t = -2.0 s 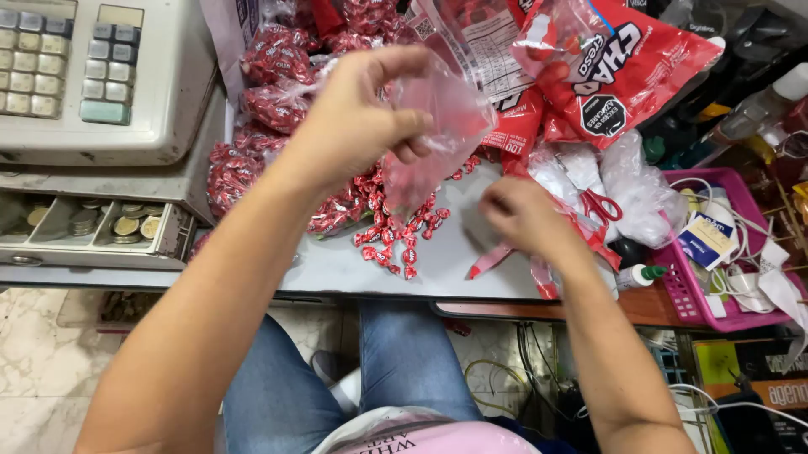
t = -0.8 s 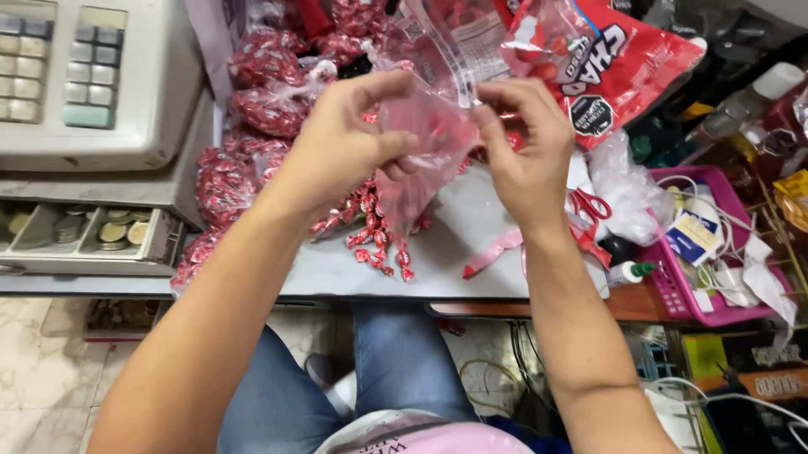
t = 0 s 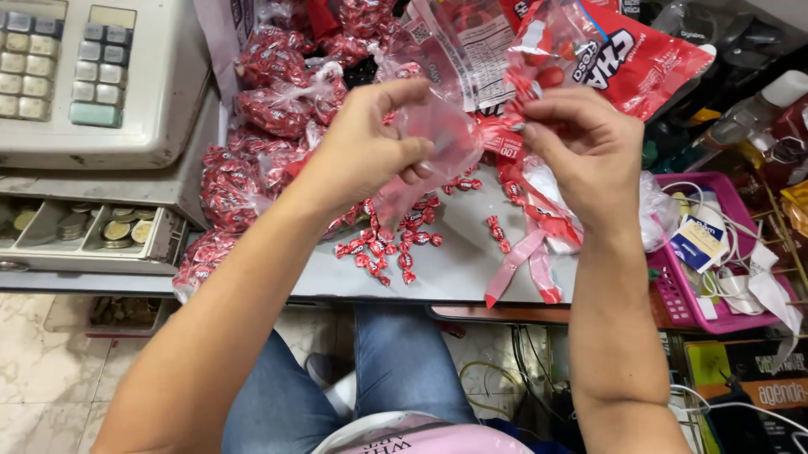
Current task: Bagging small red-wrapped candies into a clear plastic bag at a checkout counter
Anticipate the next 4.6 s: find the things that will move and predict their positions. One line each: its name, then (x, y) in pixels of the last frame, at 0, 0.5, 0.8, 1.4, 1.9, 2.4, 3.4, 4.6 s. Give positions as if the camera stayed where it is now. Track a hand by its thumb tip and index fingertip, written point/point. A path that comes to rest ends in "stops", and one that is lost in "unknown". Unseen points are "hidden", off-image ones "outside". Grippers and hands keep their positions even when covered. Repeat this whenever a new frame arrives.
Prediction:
clear plastic bag for candies: (429, 151) (430, 168) (428, 168) (437, 139) (471, 122) (454, 148) (483, 197) (399, 247)
few red-wrapped candies: (520, 96) (456, 125) (457, 139) hidden hidden hidden hidden hidden
left hand: (430, 147)/(424, 83) (438, 161)/(435, 103) (437, 160)/(433, 103) (443, 136)/(436, 70) (437, 148)/(446, 84) (451, 267)/(434, 215) (413, 250)/(429, 251) (388, 200)/(405, 193)
right hand: (522, 126)/(525, 105) (475, 148)/(461, 132) (478, 164)/(454, 149) (477, 196)/(472, 172) (497, 133)/(485, 134) (474, 85)/(474, 86) (536, 143)/(525, 145) (424, 252)/(419, 241)

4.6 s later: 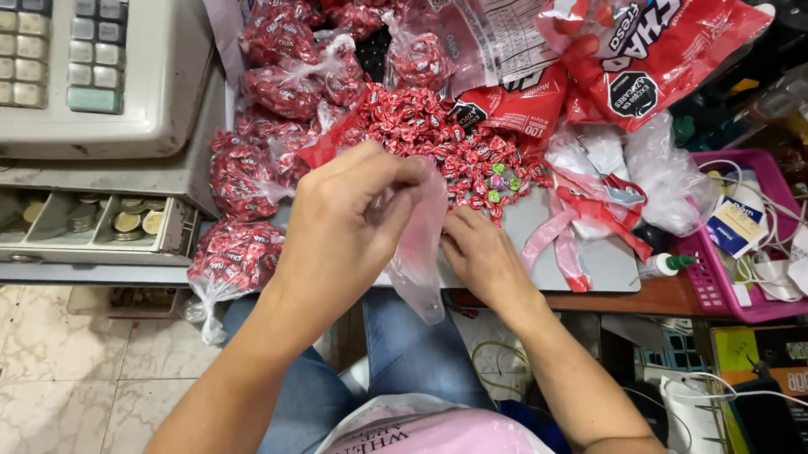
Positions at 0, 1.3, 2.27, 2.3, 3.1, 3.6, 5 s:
clear plastic bag for candies: (419, 240) (405, 186) (355, 188) (351, 187) (366, 204) (407, 185) (406, 163)
small bunch of green and red candies: (496, 195) (496, 195) (496, 195) (496, 195) (496, 195) hidden (501, 171)
left hand: (407, 188)/(425, 181) (359, 197)/(392, 124) (317, 212)/(329, 101) (313, 210)/(323, 100) (342, 225)/(346, 132) (390, 199)/(392, 120) (391, 182)/(380, 107)
right hand: (441, 239)/(435, 227) (462, 229)/(451, 211) (376, 271)/(348, 262) (371, 274)/(356, 268) (393, 240)/(401, 205) (474, 153)/(460, 151) (499, 173)/(499, 168)

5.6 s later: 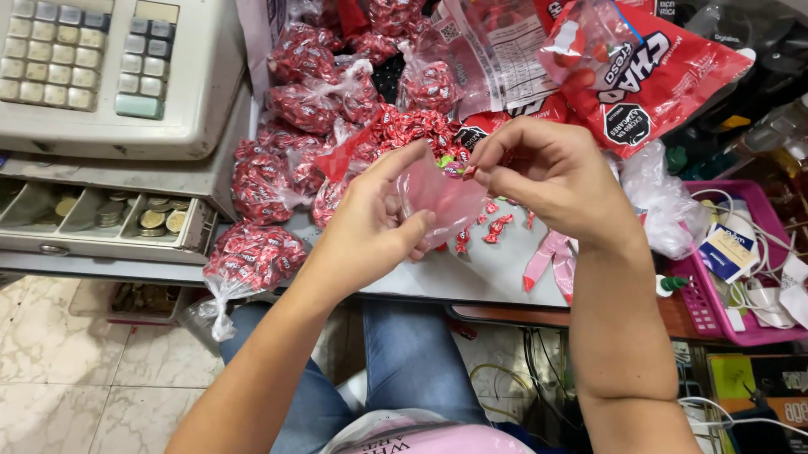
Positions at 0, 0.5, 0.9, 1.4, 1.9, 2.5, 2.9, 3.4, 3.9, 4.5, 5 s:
clear plastic bag for candies: (438, 202) (433, 201) (438, 204) (444, 202) (450, 215) (448, 213) (457, 217) (448, 212) (444, 214) (444, 215) (452, 217)
small bunch of green and red candies: (460, 169) (451, 181) (440, 201) (427, 223) (430, 222) (431, 222) hidden hidden hidden hidden hidden
small bunch of purple, green and red candies: hidden hidden hidden (518, 197) (518, 197) (526, 190) (474, 196) (461, 199) (426, 221) stops
red-wrapped candy: hidden hidden hidden hidden hidden hidden hidden hidden hidden (496, 184) (518, 156)
left hand: (430, 214)/(429, 141) (429, 218)/(427, 142) (429, 219)/(422, 149) (429, 228)/(427, 150) (435, 236)/(433, 160) (435, 233)/(435, 158) (447, 236)/(444, 162) (442, 236)/(439, 161) (434, 237)/(428, 160) (431, 234)/(427, 163) (436, 240)/(438, 166)
right hand: (476, 173)/(487, 168) (457, 187)/(451, 160) (453, 153)/(425, 141) (514, 242)/(507, 235) (525, 188)/(531, 169) (543, 192)/(528, 184) (500, 191)/(479, 181) (482, 190)/(457, 180) (512, 156)/(510, 124) (488, 193)/(497, 188) (514, 179)/(528, 170)

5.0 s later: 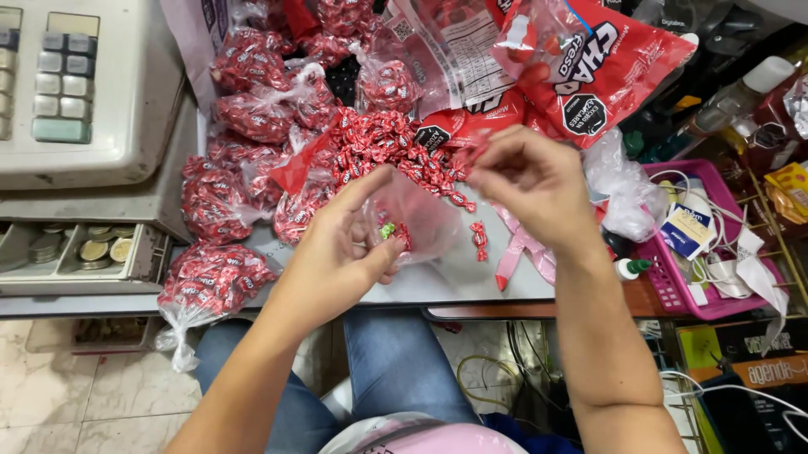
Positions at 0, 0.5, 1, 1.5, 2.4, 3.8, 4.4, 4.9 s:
clear plastic bag for candies: (412, 221) (397, 219) (398, 219) (409, 219) (390, 223) (392, 221) (405, 219) (403, 219)
red-wrapped candy: (472, 154) (370, 213) (374, 213) hidden hidden hidden hidden hidden
red-wrapped candy: hidden hidden hidden hidden (461, 172) hidden (436, 186) (424, 181)
left hand: (397, 245)/(393, 169) (384, 242)/(372, 166) (385, 244)/(377, 168) (402, 242)/(398, 168) (377, 246)/(367, 170) (380, 247)/(370, 169) (397, 244)/(387, 164) (398, 247)/(388, 165)
right hand: (470, 178)/(483, 168) (469, 247)/(441, 210) (458, 213)/(447, 208) (462, 231)/(442, 203) (457, 181)/(457, 171) (449, 166)/(457, 163) (437, 206)/(425, 194) (423, 201)/(412, 177)

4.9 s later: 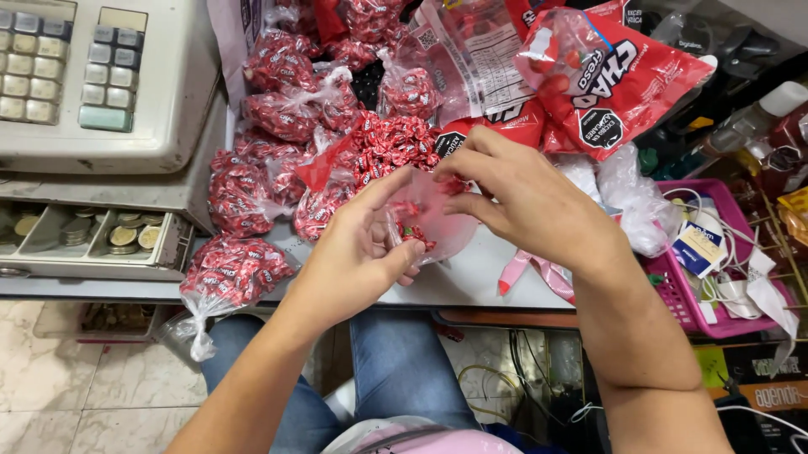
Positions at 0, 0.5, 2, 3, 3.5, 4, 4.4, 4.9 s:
clear plastic bag for candies: (427, 221) (421, 223) (364, 280) (408, 295) (421, 361) (415, 347) (431, 318) (446, 359)
left hand: (420, 248)/(414, 168) (416, 245)/(403, 167) (391, 279)/(431, 267) (410, 331)/(425, 327) (443, 338)/(467, 314) (423, 321)/(425, 309) (431, 326)/(432, 327) (437, 339)/(429, 350)
right hand: (447, 204)/(438, 180) (470, 190)/(456, 158) (418, 343)/(413, 347) (445, 336)/(433, 334) (447, 318)/(447, 315) (436, 329)/(453, 324) (428, 325)/(430, 309) (502, 294)/(492, 300)

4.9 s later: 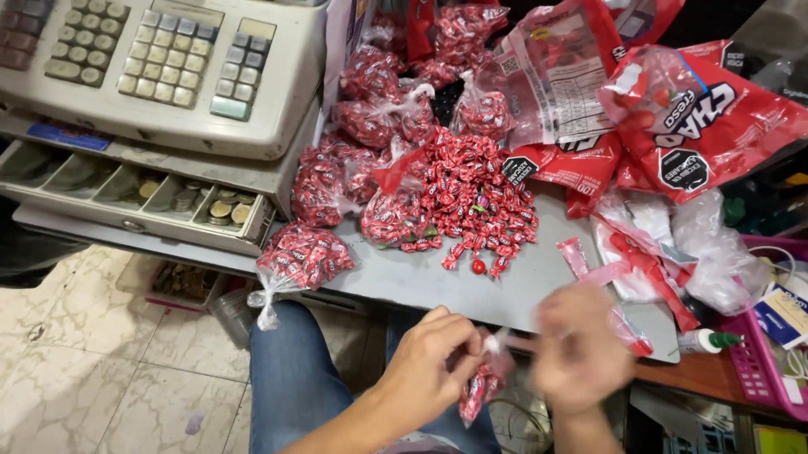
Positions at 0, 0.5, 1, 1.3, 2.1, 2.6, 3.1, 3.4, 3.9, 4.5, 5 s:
clear plastic bag for candies: (482, 376) (444, 168) (436, 73) stops
empty clear plastic bag: hidden hidden hidden hidden (717, 261) (804, 289) (761, 291) (773, 286) (726, 274) (724, 272) (777, 263)
torn pink wrapper strip: (603, 275) (603, 275) (603, 275) (603, 275) (603, 275) (603, 275) (603, 275) (603, 275) (571, 305) (602, 289) (602, 289)
left hand: (479, 351)/(470, 359) (437, 257)/(442, 245) (423, 271)/(427, 266) (563, 311)/(571, 312) (712, 324)/(722, 291) (703, 319)/(685, 278) (691, 302)/(678, 282) (741, 269)/(740, 275) (720, 272)/(700, 261) (722, 256)/(674, 252) (747, 243)/(726, 214)
right hand: (555, 315)/(544, 320) (447, 165)/(447, 149) (486, 250)/(482, 236) (685, 302)/(686, 293) (735, 264)/(726, 258) outside (774, 304)/(799, 256) (755, 287)/(784, 246) (726, 275)/(731, 252) (709, 267)/(721, 251) (687, 268)/(708, 251)

